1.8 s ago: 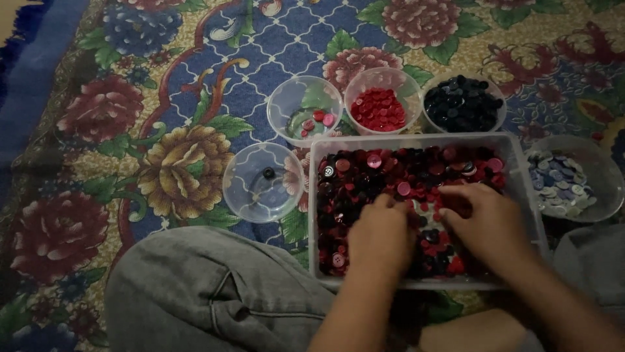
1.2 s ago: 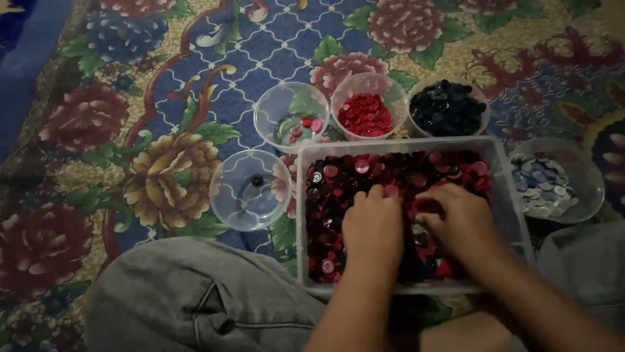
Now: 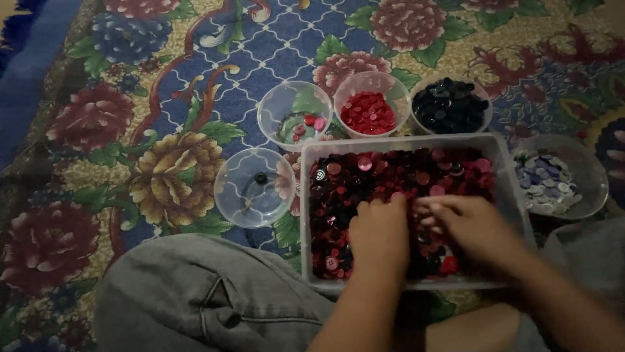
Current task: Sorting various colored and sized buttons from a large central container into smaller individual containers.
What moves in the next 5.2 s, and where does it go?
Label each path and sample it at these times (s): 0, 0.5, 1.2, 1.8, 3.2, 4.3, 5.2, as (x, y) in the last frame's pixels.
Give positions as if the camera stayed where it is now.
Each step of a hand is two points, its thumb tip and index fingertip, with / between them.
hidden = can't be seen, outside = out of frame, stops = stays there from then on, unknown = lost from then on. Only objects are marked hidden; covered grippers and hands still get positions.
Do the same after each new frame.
left hand: (396, 217)/(393, 209) (382, 222)/(385, 212) (375, 207)/(375, 202) (392, 218)/(392, 213) (381, 221)/(384, 221) (375, 222)/(382, 211) (367, 214)/(377, 203)
right hand: (437, 210)/(420, 204) (421, 228)/(419, 206) (410, 219)/(415, 212) (419, 138)/(417, 125) (429, 203)/(426, 193) (408, 227)/(407, 219) (397, 208)/(398, 192)

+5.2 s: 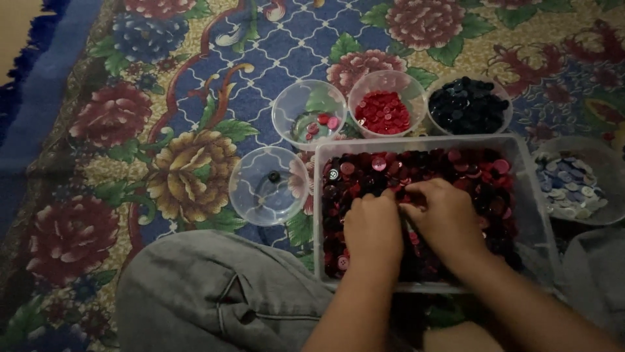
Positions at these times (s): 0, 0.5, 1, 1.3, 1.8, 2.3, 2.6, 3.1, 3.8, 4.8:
small red button: hidden hidden (406, 211) (410, 210) (421, 202) hidden hidden hidden hidden hidden
left hand: (376, 214)/(387, 203) (395, 107)/(382, 100) (387, 211)/(378, 211) (377, 238)/(383, 231) (385, 216)/(390, 211) (370, 190)/(350, 185) (367, 219)/(373, 220) (389, 218)/(388, 220) (390, 136)/(384, 115) (373, 242)/(379, 238)
right hand: (408, 208)/(408, 192) (424, 209)/(416, 200) (428, 177)/(424, 178) (417, 218)/(413, 207) (425, 211)/(422, 203) (408, 230)/(403, 217) (414, 231)/(415, 225) (422, 164)/(420, 164) (430, 223)/(426, 212) (404, 243)/(399, 230)

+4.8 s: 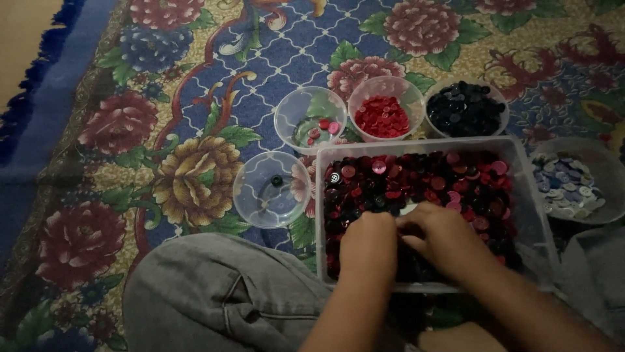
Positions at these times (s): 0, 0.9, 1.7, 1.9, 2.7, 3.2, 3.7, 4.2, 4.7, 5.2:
left hand: (376, 242)/(381, 237) (398, 233)/(396, 233) (395, 146)/(387, 146) (391, 167)/(397, 169) (390, 225)/(404, 213) (392, 220)/(401, 225) (393, 111)/(379, 93) (399, 165)/(391, 147) (413, 250)/(403, 220) (383, 203)/(357, 171)
right hand: (406, 242)/(401, 230) (412, 240)/(408, 233) (434, 217)/(427, 206) (425, 245)/(416, 224) (430, 228)/(427, 212) (430, 225)/(427, 217) (452, 198)/(439, 191) (446, 105)/(434, 98) (437, 240)/(432, 215) (440, 216)/(450, 169)

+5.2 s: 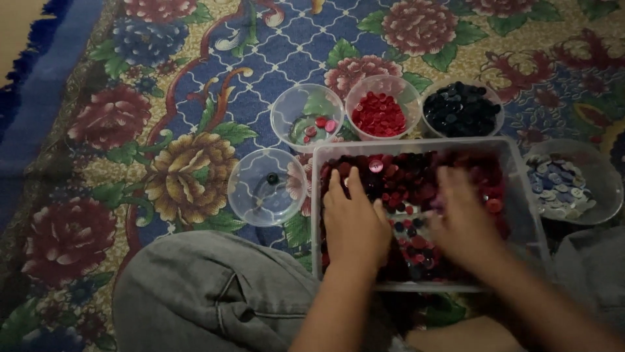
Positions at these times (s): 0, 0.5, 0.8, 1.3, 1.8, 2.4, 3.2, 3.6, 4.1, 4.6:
left hand: (377, 204)/(351, 171) (410, 215)/(397, 199) (430, 235)/(414, 252) (364, 208)/(358, 205) (383, 217)/(378, 219) (403, 217)/(393, 194) (383, 206)/(383, 195) (387, 208)/(388, 203) (385, 204)/(383, 199) (390, 199)/(388, 196)
right hand: (433, 217)/(443, 170) (449, 240)/(425, 241) (469, 191)/(437, 181) (470, 205)/(453, 176) (464, 220)/(446, 194) (447, 216)/(441, 206) (427, 221)/(440, 199) (434, 216)/(441, 204) (451, 195)/(437, 195) (457, 196)/(444, 197)

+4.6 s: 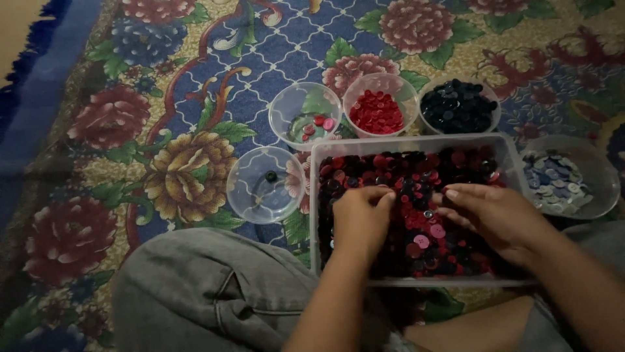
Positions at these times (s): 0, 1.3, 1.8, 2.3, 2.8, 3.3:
left hand: (388, 198)/(387, 195) (416, 209)/(411, 208) (390, 131)/(383, 128) (385, 227)/(379, 223) (382, 214)/(377, 214) (386, 217)/(381, 214)
right hand: (456, 195)/(442, 196) (463, 194)/(454, 183) (448, 213)/(446, 198) (413, 227)/(419, 216) (435, 207)/(426, 203) (430, 111)/(425, 122)

